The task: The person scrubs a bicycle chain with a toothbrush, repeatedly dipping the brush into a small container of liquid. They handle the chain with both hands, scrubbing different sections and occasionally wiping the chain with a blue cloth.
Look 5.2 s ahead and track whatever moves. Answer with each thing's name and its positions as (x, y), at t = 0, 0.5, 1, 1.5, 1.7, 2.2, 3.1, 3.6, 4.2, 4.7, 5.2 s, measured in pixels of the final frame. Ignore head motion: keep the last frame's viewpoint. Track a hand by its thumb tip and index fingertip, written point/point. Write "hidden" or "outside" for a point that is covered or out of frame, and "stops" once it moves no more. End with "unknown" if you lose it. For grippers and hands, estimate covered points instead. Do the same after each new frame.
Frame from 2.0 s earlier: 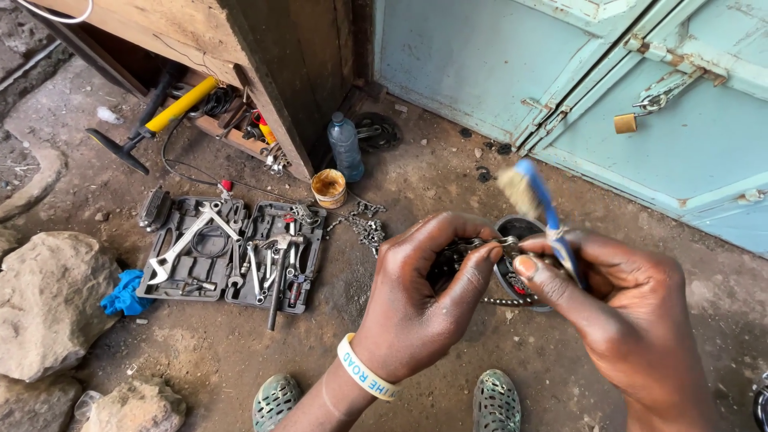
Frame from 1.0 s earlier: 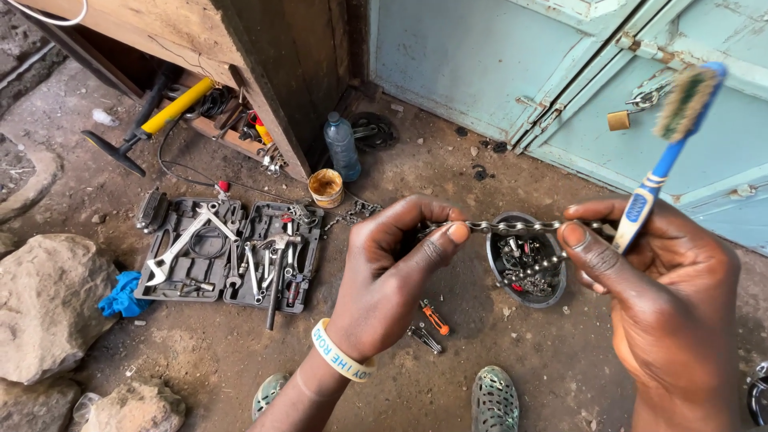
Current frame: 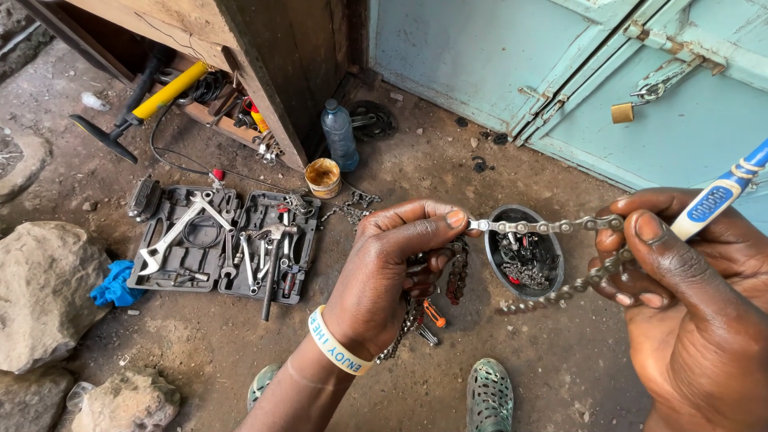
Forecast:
blue and white toothbrush: (734, 180) (735, 174) (508, 203) (586, 202) (518, 191) (499, 187) (636, 216) (593, 196) (552, 190) (547, 206) (516, 299)
dark bicycle chain with a shiny link: (516, 227) (518, 223) (472, 213) (440, 214) (423, 215) (452, 210) (556, 253) (540, 234) (511, 223) (509, 229) (503, 228)
left hand: (460, 220)/(469, 231) (458, 219)/(464, 228) (456, 209)/(461, 213) (446, 204)/(445, 213) (453, 210)/(461, 209) (468, 265)/(452, 196) (461, 267)/(458, 247) (455, 261)/(453, 247) (449, 258)/(445, 245) (456, 255)/(451, 243) (449, 247)/(457, 246)
right hand: (647, 224)/(621, 212) (658, 218)/(623, 208) (503, 274)/(521, 220) (551, 206)/(531, 231) (477, 239)/(475, 215) (469, 231)/(481, 209) (600, 243)/(622, 242) (572, 220)/(586, 218) (537, 206)/(548, 207) (543, 225)/(549, 222) (506, 324)/(495, 315)

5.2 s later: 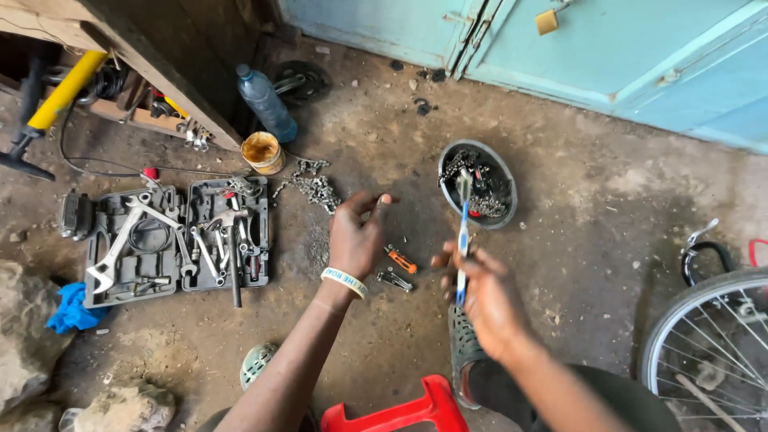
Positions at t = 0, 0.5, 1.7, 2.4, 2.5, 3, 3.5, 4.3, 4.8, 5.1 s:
blue and white toothbrush: (463, 230) (407, 224) (423, 172) (420, 181) (443, 185) (478, 183) (426, 179) (362, 174) (390, 153) (380, 157)
long grey bicycle chain: (317, 191) (317, 191) (317, 191) (317, 191) (317, 191) (312, 182) (309, 178) (334, 203) (356, 186) (347, 182)
left hand: (388, 194)/(397, 192) (410, 214)/(407, 210) (304, 254)/(292, 239) (328, 217)/(320, 215) (338, 203)/(327, 203) (324, 201)/(324, 197) (279, 133)/(282, 126) (311, 180)/(311, 175) (339, 188)/(331, 186) (334, 193)/(336, 173)
right hand: (457, 256)/(447, 250) (410, 261)/(396, 247) (413, 200)/(414, 196) (406, 211)/(404, 207) (428, 220)/(427, 213) (462, 222)/(458, 214) (413, 210)/(411, 206) (348, 200)/(350, 193) (373, 175)/(377, 165) (363, 180)/(367, 171)

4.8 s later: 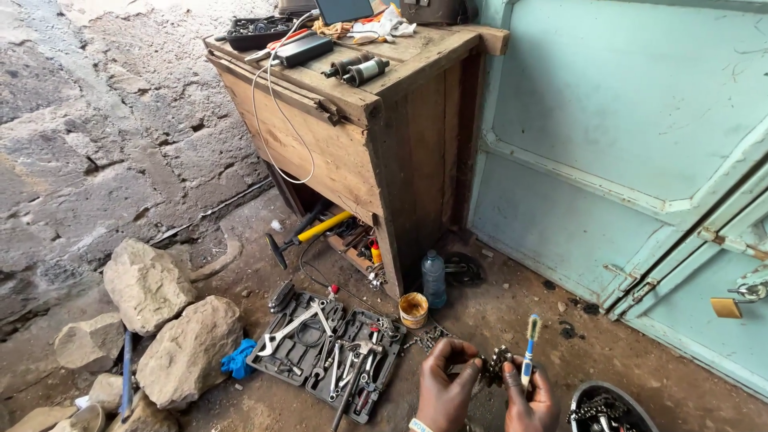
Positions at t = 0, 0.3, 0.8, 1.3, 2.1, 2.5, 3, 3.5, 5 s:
blue and white toothbrush: (528, 354) (518, 353) (535, 361) (563, 370) (573, 364) (614, 359) (567, 357) (591, 365) (708, 367)
long grey bicycle chain: (493, 366) (488, 360) (496, 358) (505, 365) (517, 361) (544, 358) (536, 367) (546, 378) (590, 390)
left hand: (480, 361)/(475, 356) (475, 363)/(481, 349) (498, 370)/(498, 356) (500, 362)/(497, 357) (498, 349)/(495, 349) (512, 377)/(510, 363) (525, 392)/(524, 375) (534, 420)/(535, 401) (529, 421)/(555, 425)
right hand: (507, 365)/(513, 359) (498, 365)/(504, 359) (509, 371)/(516, 354) (528, 384)/(534, 372) (544, 380)/(543, 378) (587, 364)/(577, 359) (550, 361)/(553, 359) (569, 367)/(567, 361) (644, 366)/(635, 373)

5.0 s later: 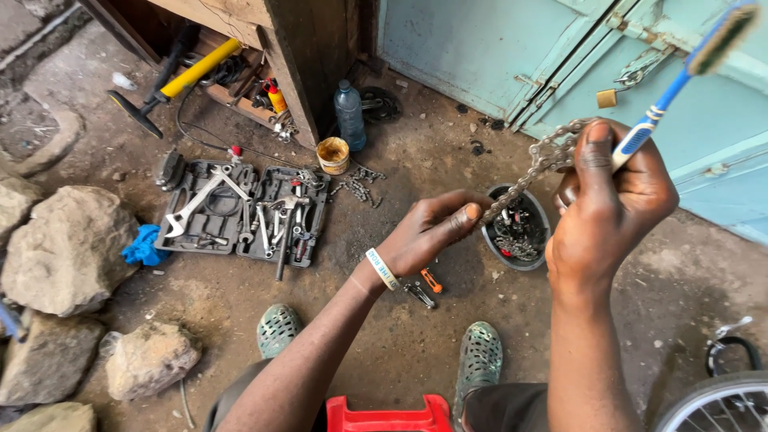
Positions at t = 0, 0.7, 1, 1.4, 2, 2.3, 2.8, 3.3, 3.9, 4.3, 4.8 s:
blue and white toothbrush: (658, 110) (752, 133) (751, 132) (736, 134) (714, 120) (708, 122) (708, 124) (705, 128) (704, 130) (689, 115) (640, 120)
long grey bicycle chain: (534, 168) (568, 177) (581, 167) (576, 177) (563, 205) (561, 205) (562, 204) (556, 207) (556, 208) (549, 192) (527, 174)
left hand: (476, 212)/(492, 213) (485, 208)/(495, 238) (484, 202)/(491, 223) (490, 203)/(495, 191) (498, 211)/(495, 192) (496, 210)/(491, 191) (496, 208)/(490, 190) (494, 207)/(490, 191) (493, 207)/(486, 189) (484, 200)/(476, 182) (470, 202)/(473, 192)
right hand: (594, 127)/(582, 138) (667, 131)/(657, 162) (681, 126)/(669, 163) (688, 158)/(682, 162) (696, 143)/(677, 194) (687, 143)/(671, 195) (688, 143)/(672, 193) (681, 150)/(667, 199) (677, 153)/(662, 202) (675, 127)/(638, 174) (606, 132)/(563, 151)

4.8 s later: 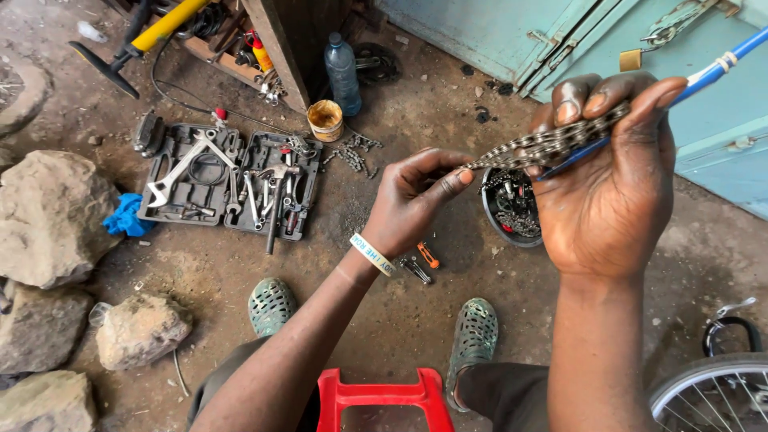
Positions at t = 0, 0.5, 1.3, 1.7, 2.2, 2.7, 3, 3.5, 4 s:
blue and white toothbrush: (714, 71) (680, 73) (420, 166) (422, 196) (395, 224) (426, 178) (466, 216) (522, 221) (531, 222)
long grey bicycle chain: (542, 144) (525, 139) (406, 218) (393, 224) (387, 228) (392, 224) stops
left hand: (471, 177)/(476, 165) (463, 187)/(468, 174) (397, 206)/(388, 186) (363, 190)/(350, 172) (344, 184)/(330, 169) (336, 175)/(322, 163) (344, 157)/(337, 147) (354, 177)/(348, 164) (360, 160)/(349, 148)
right hand: (662, 89)/(596, 115) (622, 89)/(567, 108) (405, 179)/(410, 191) (405, 207)/(407, 215) (396, 239)/(396, 234) (415, 187)/(412, 199) (466, 212)/(443, 219) (516, 232)/(487, 237) (535, 235)/(499, 238)

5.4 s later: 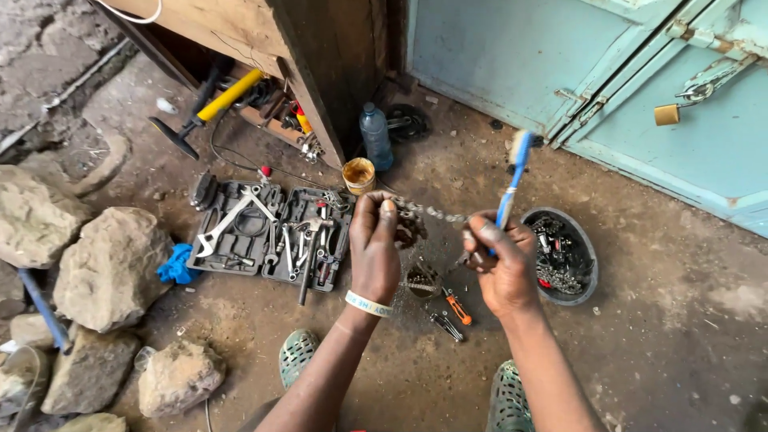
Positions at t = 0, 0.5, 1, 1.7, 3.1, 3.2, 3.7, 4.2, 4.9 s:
blue and white toothbrush: (509, 196) (584, 166) (620, 159) (622, 157) (632, 160) (630, 161) (627, 160) (628, 160) (656, 167)
short grey bicycle chain: (420, 218) (447, 223) (459, 232) (450, 233) (457, 236) (457, 235) (458, 235) (456, 236) (482, 230)
left hand: (386, 203)/(399, 201) (431, 204)/(448, 204) (445, 224)/(462, 211) (441, 220)/(462, 216) (452, 223)/(472, 219) (452, 223)/(472, 218) (453, 226)/(473, 219) (452, 222)/(472, 219) (441, 203)/(476, 215)
right hand: (478, 220)/(473, 218) (545, 193)/(555, 208) (580, 198)/(581, 211) (580, 201)/(585, 219) (591, 197)/(595, 224) (591, 198)/(593, 228) (588, 196)/(591, 228) (591, 197)/(593, 227) (613, 178)/(586, 209)

